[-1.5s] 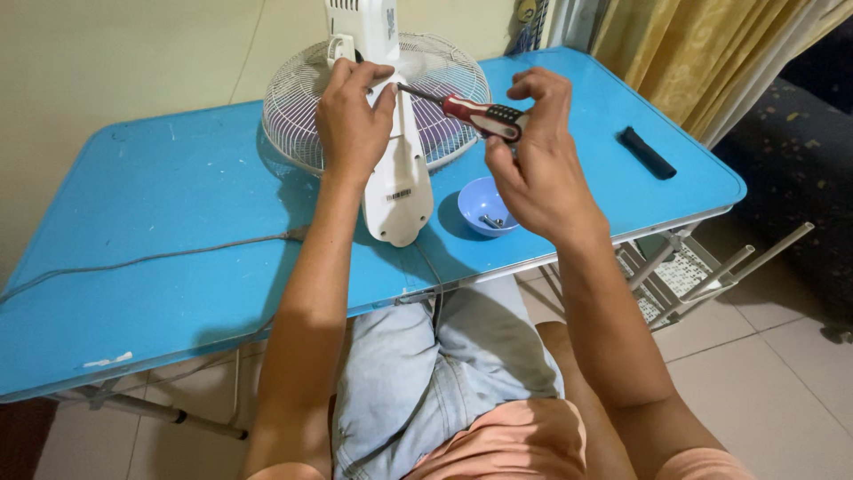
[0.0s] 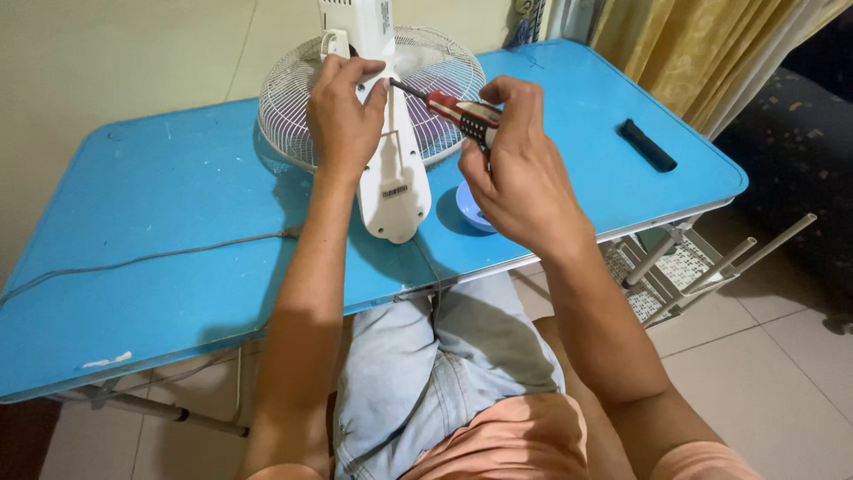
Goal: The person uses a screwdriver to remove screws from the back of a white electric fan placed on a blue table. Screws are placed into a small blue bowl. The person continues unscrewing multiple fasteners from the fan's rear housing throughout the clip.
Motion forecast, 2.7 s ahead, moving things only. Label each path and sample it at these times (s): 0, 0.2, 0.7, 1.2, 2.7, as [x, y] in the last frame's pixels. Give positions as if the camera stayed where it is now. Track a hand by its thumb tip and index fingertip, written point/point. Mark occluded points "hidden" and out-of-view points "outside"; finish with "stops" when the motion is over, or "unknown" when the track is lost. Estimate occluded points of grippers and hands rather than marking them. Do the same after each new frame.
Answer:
right hand: [470, 139]/[494, 90] [463, 120]/[493, 82] [472, 106]/[505, 65] [463, 123]/[487, 66] [456, 110]/[476, 78]

